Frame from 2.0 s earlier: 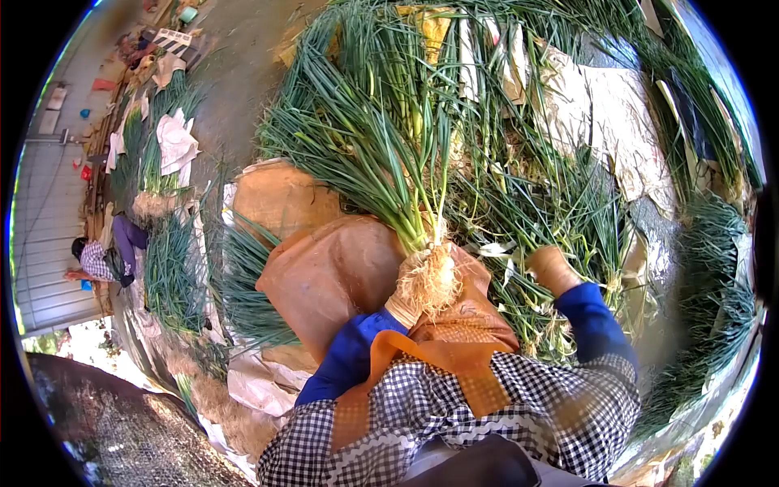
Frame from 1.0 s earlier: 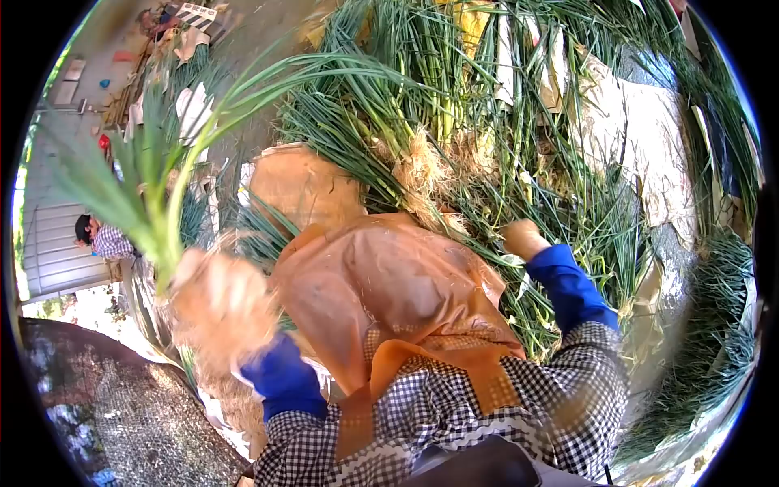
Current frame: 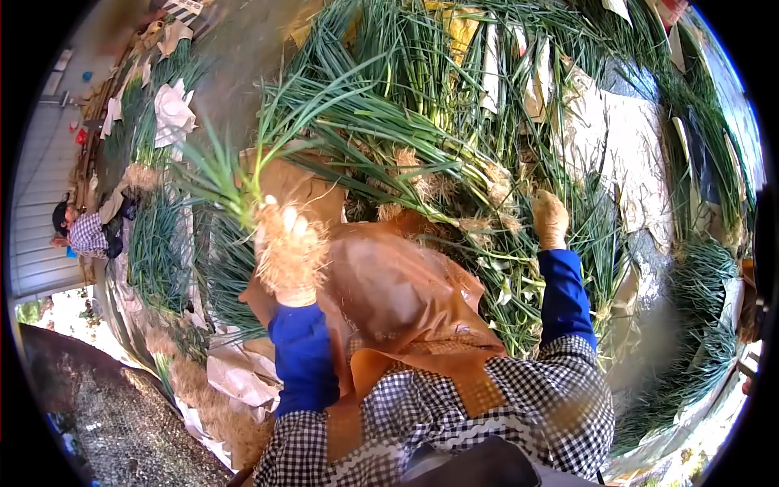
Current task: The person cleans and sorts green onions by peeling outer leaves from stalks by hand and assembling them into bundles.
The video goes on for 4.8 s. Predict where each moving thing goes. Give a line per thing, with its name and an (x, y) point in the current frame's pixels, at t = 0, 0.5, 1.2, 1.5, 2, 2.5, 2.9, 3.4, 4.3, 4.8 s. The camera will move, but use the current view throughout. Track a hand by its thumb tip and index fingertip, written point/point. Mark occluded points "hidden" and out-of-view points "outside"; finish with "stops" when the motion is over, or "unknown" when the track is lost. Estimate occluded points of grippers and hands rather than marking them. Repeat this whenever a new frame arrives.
thick bundle of green onions with roots: (253, 201) (312, 216) (389, 241) (386, 237) (401, 235) (389, 231) (383, 229) (390, 233) (385, 227) (376, 221)
small bunch of green onions: (426, 140) (430, 143) (452, 164) stops
left hand: (262, 221)/(271, 200) (334, 238)/(344, 227) (422, 285)/(440, 275) (432, 277)/(445, 268) (443, 276)/(460, 271) (439, 271)/(452, 265) (435, 266)/(441, 259) (433, 266)/(445, 259) (425, 270)/(432, 260) (386, 265)/(410, 249)
right hand: (529, 196)/(537, 199) (476, 183)/(482, 182) (445, 233)/(440, 236) (409, 211)/(428, 209) (449, 213)/(466, 224) (525, 256)/(527, 253) (415, 212)/(430, 215) (509, 248)/(511, 244) (419, 255)/(416, 238) (476, 203)/(482, 202)

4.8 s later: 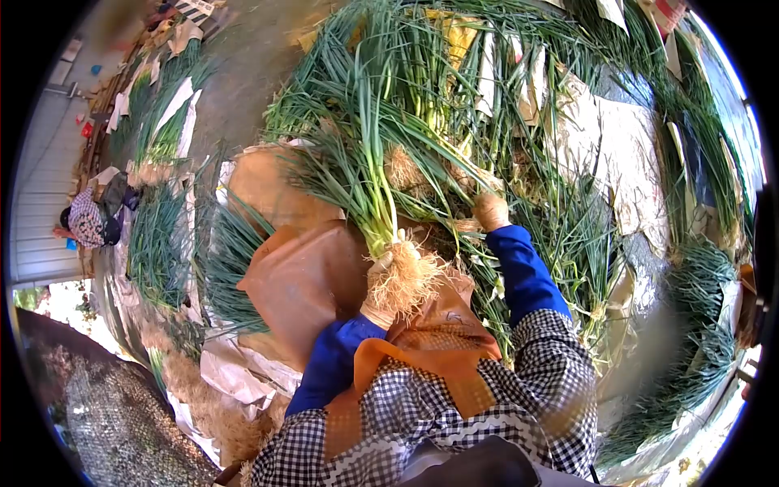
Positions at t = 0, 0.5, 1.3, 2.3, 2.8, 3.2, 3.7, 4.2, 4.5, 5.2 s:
thick bundle of green onions with roots: (375, 209) (391, 220) (324, 211) (397, 222) (390, 224) (388, 221) hidden hidden hidden hidden
left hand: (383, 252)/(406, 238) (415, 266)/(431, 256) (331, 258)/(349, 247) (433, 270)/(446, 261) (429, 270)/(437, 260) (417, 267)/(430, 259) unknown
right hand: (472, 203)/(478, 202) (437, 250)/(437, 235) (538, 236)/(540, 230) (448, 249)/(449, 242) (440, 227)/(437, 207) (495, 298)/(501, 293) (435, 259)/(442, 260) (425, 236)/(421, 218) (509, 305)/(513, 302) (424, 285)/(417, 285)

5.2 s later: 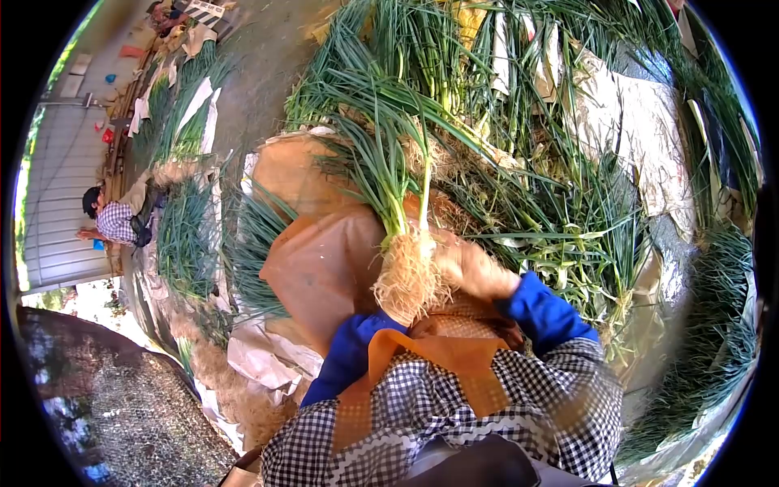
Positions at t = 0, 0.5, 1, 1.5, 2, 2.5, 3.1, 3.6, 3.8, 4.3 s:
thick bundle of green onions with roots: hidden hidden (406, 208) (390, 186) (237, 177) (247, 188) (199, 195) (155, 262) (224, 285) (289, 268)
small bunch of green onions: (475, 136) (475, 136) (475, 136) (475, 136) (475, 136) (455, 123) (459, 126) (472, 122) stops
right hand: (439, 264)/(434, 264) (439, 243)/(439, 255) (440, 238)/(434, 220) (493, 207)/(496, 174) (402, 182)/(400, 168) (456, 161)/(459, 150) (487, 192)/(489, 194) (510, 192)/(514, 187) (528, 215)/(534, 215) (534, 238)/(537, 239)

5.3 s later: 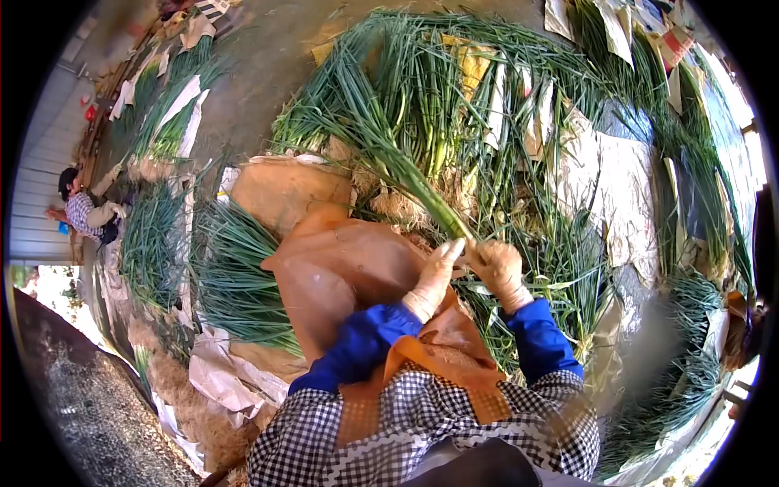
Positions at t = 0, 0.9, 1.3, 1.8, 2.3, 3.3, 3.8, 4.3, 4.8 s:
small bunch of green onions: (428, 197) (485, 223) (497, 229) (491, 212) (493, 157) (428, 149) (461, 217) (484, 224) (480, 221)
left hand: (460, 242)/(467, 239) (469, 260)/(475, 264) (474, 262)/(481, 270) (476, 259)/(483, 263) (470, 198)/(479, 198) (456, 195)/(463, 201) (484, 262)/(490, 269) (483, 253)/(484, 258) (483, 253)/(483, 259)
right hand: (470, 255)/(481, 257) (490, 249)/(491, 262) (534, 290)/(541, 297) (486, 214)/(488, 229) (482, 229)/(487, 232) (507, 214)/(512, 220) (500, 220)/(493, 228) (527, 280)/(533, 278) (502, 255)/(499, 270)

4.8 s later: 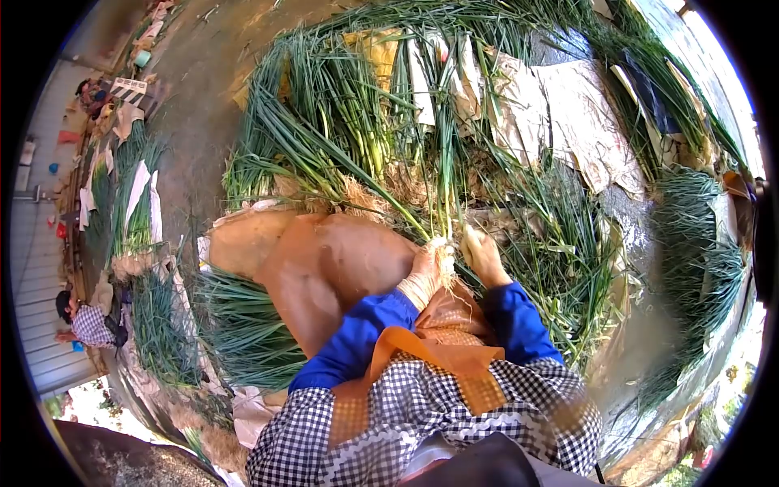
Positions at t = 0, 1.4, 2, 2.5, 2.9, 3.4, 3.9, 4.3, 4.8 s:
small bunch of green onions: (428, 209) (423, 204) (415, 181) (435, 206) (424, 211) (433, 199) (367, 168) (307, 160) (314, 187)
left hand: (444, 238)/(446, 244) (447, 240)/(447, 237) (433, 230)/(443, 218) (461, 248)/(459, 241) (447, 246)/(448, 241) (434, 239)/(449, 239) (379, 219)/(396, 210) (307, 203)/(317, 194) (354, 218)/(353, 207)
right hand: (464, 233)/(467, 249) (443, 203)/(450, 209) (462, 195)/(473, 200) (458, 229)/(448, 232) (464, 237)/(469, 249) (453, 227)/(443, 240) (503, 170)/(507, 173) (390, 154)/(401, 151) (418, 159)/(435, 159)

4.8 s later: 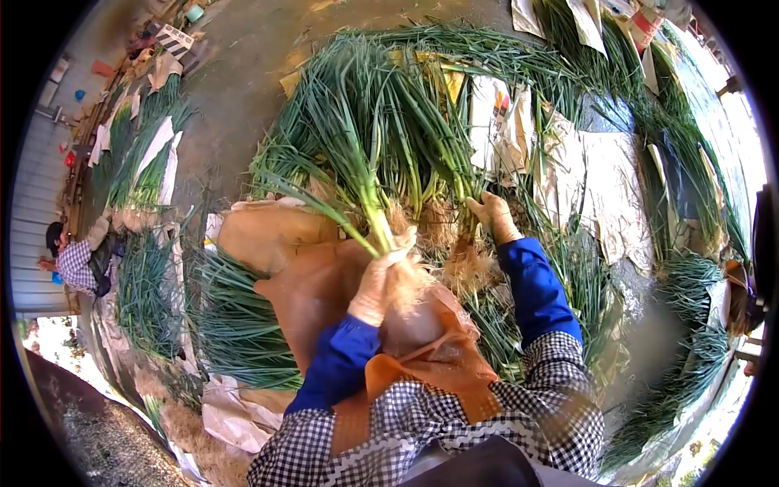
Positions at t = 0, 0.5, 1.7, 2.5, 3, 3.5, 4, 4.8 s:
small bunch of green onions: (371, 207) (402, 229) (405, 232) (403, 232) (413, 237) (420, 238) (411, 234) (408, 234)
left hand: (406, 250)/(405, 238) (441, 267)/(439, 262) (443, 265)/(440, 261) (433, 263)/(441, 257) (446, 275)/(442, 263) (442, 271)/(446, 267) (435, 268)/(440, 265) (430, 271)/(440, 267)
right hand: (467, 201)/(482, 205) (492, 297)/(496, 292) (496, 257)/(500, 229) (490, 256)/(479, 256) (443, 227)/(435, 228) (479, 283)/(484, 274) (483, 318)/(484, 323) (484, 323)/(493, 332)

